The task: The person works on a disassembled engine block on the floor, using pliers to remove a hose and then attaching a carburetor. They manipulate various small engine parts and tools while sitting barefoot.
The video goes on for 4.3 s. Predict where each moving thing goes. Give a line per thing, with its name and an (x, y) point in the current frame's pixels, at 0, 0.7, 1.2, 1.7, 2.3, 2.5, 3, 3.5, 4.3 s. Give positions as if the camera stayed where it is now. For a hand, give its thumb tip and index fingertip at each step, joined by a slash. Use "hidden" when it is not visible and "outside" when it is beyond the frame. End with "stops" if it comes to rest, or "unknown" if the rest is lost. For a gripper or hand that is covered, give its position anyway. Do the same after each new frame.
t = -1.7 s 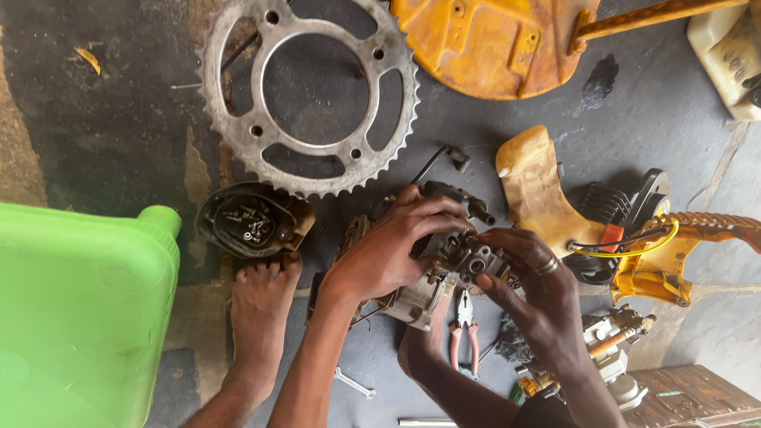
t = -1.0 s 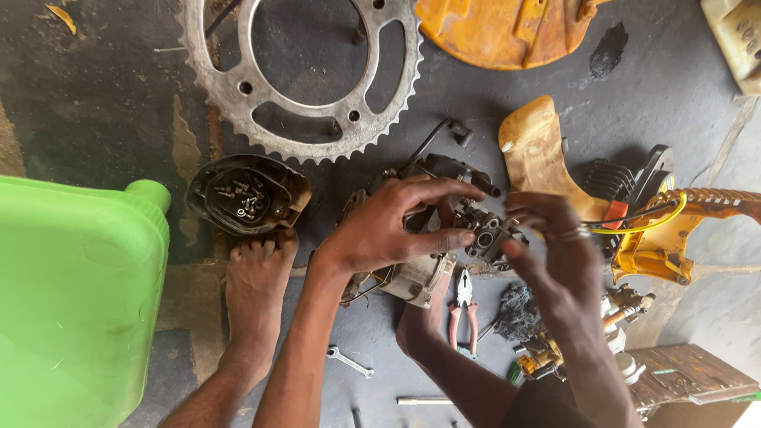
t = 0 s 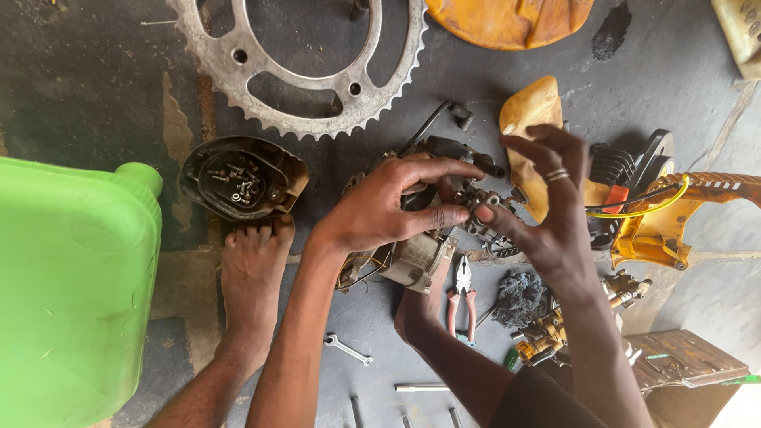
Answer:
small metal carburetor: (482, 210) (484, 213) (483, 213) (483, 212) (482, 213) (481, 212) (481, 212) (475, 215) (467, 217)
left hand: (465, 225)/(483, 178) (469, 221)/(483, 173) (467, 219)/(471, 177) (467, 217)/(476, 171) (468, 214)/(472, 171) (470, 214)/(472, 168) (466, 238)/(474, 177) (453, 254)/(476, 181) (453, 254)/(472, 191)
right hand: (496, 229)/(519, 144) (496, 219)/(504, 148) (487, 228)/(501, 156) (497, 224)/(496, 161) (491, 221)/(492, 160) (501, 223)/(497, 161) (504, 201)/(501, 162) (462, 250)/(506, 190) (429, 227)/(457, 190)

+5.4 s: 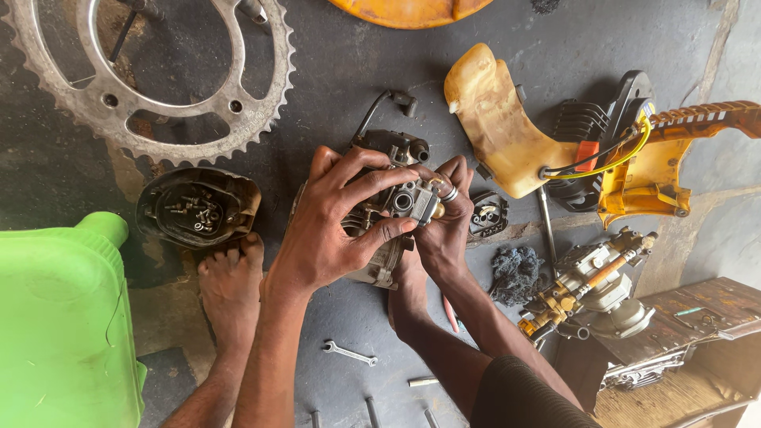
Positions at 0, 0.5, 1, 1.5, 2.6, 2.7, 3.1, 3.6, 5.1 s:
small metal carburetor: (410, 201) (414, 203) (414, 201) (413, 198) (416, 201) (415, 201) (415, 198) (413, 197) (400, 189)
black air filter housing with cream choke lever: (486, 215) (486, 215) (486, 215) (486, 215) (486, 215) (486, 215) (486, 215) (486, 215) (470, 230)
small engine block: (369, 221) (371, 221) (368, 223) (365, 218) (367, 220) (366, 219) (365, 219) (364, 220) (349, 234)
left hand: (417, 228)/(415, 172) (408, 205)/(406, 176) (411, 200)/(404, 173) (411, 196)/(411, 176) (413, 200)/(410, 172) (414, 201)/(409, 175) (413, 198)/(407, 170) (411, 197)/(406, 171) (379, 162)/(378, 158)
right hand: (387, 206)/(408, 170) (389, 200)/(404, 171) (390, 196)/(407, 168) (391, 196)/(407, 165) (386, 202)/(406, 169) (383, 205)/(406, 169) (382, 219)/(405, 170) (398, 225)/(423, 180) (476, 238)/(498, 208)

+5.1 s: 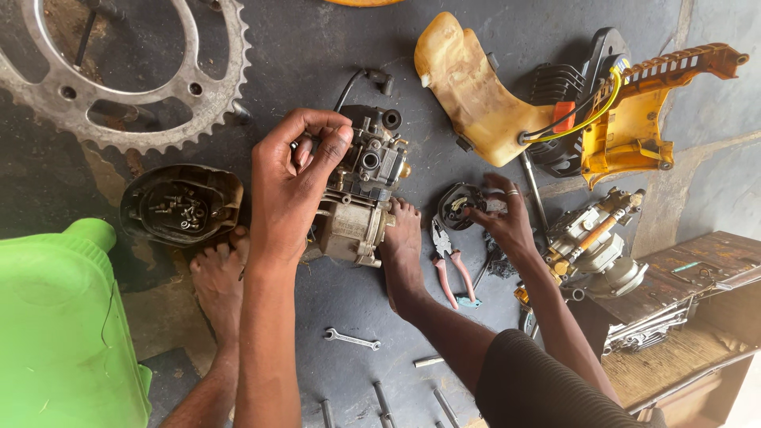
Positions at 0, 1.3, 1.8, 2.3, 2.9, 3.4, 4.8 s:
black air filter housing with cream choke lever: (460, 206) (419, 194) (380, 169) (376, 156) (374, 170) (368, 171) (362, 167)
left hand: (350, 134)/(350, 131) (401, 219)/(397, 207) (355, 163)/(344, 124) (352, 141)/(352, 102) (344, 152)/(348, 115) (338, 154)/(339, 122) (339, 151)/(340, 123)
right hand: (466, 213)/(485, 181) (451, 235)/(474, 166) (422, 196)/(430, 146) (410, 196)/(435, 129) (407, 212)/(431, 141) (405, 210)/(420, 144) (462, 226)/(473, 174)

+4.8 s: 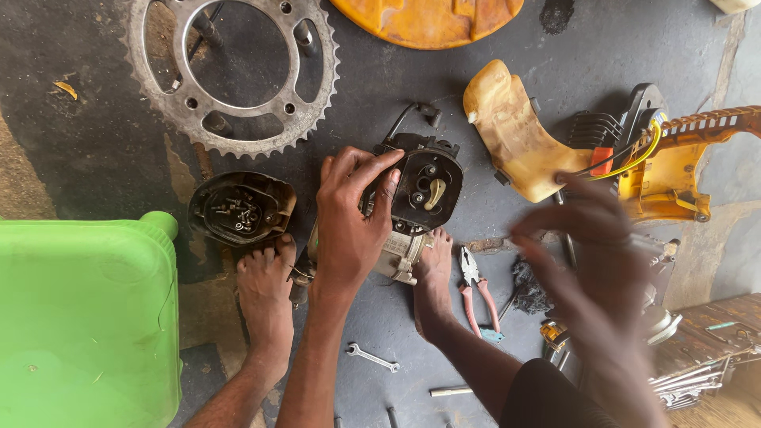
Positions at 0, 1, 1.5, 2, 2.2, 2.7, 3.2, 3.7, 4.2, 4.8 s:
black air filter housing with cream choke lever: (424, 190) (417, 194) (411, 198) (404, 203) (404, 202) (405, 203) (414, 207) (421, 203) (425, 202) (416, 202)
left hand: (395, 175)/(399, 150) (402, 160)/(404, 141) (429, 151)/(420, 141) (431, 164)/(417, 158) (434, 162)/(421, 161) (432, 153)/(426, 158) (444, 157)/(435, 158) (449, 150)/(440, 150) (449, 151)/(442, 149) (444, 155)/(436, 155)
right hand: (504, 256)/(519, 207) (444, 172)/(429, 144) (437, 168)/(419, 154) (429, 155)/(418, 151) (426, 158)/(415, 153) (423, 174)/(414, 157) (437, 175)/(420, 166) (446, 177)/(439, 167) (451, 175)/(443, 160) (442, 173)/(428, 160)

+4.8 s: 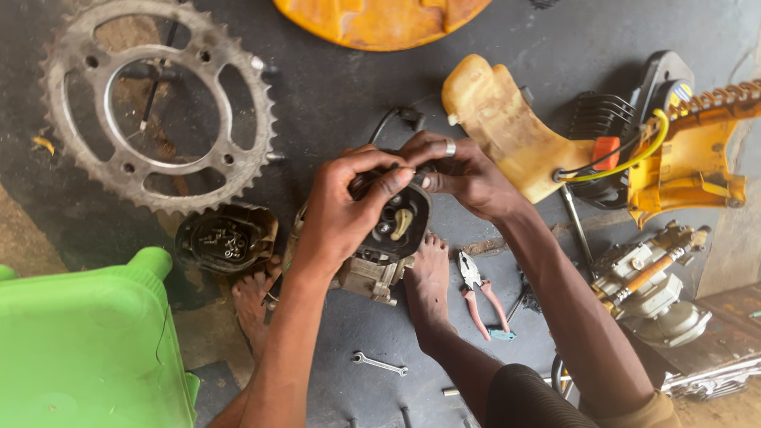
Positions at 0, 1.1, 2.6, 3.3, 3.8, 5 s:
left hand: (413, 174)/(408, 170) (397, 173)/(392, 171) (349, 238)/(362, 175) (137, 268)/(168, 225) (128, 272)/(139, 249) (244, 248)/(228, 246)
right hand: (419, 186)/(405, 172) (403, 190)/(397, 175) (413, 271)/(414, 234) (422, 208)/(415, 191) (405, 200)/(387, 191) (415, 196)/(409, 183)

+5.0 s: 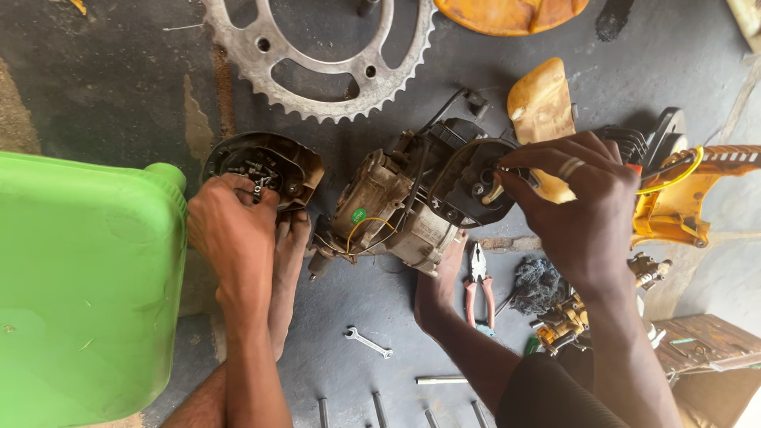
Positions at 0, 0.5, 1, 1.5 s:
small silver nut: (258, 187) (281, 184) (316, 186) (326, 196)
left hand: (269, 194)/(251, 187) (291, 186)/(280, 179) (321, 193)/(312, 184) (332, 208)/(323, 190)
right hand: (506, 171)/(512, 155) (504, 171)/(509, 155) (498, 165)/(504, 157) (486, 172)/(486, 164)

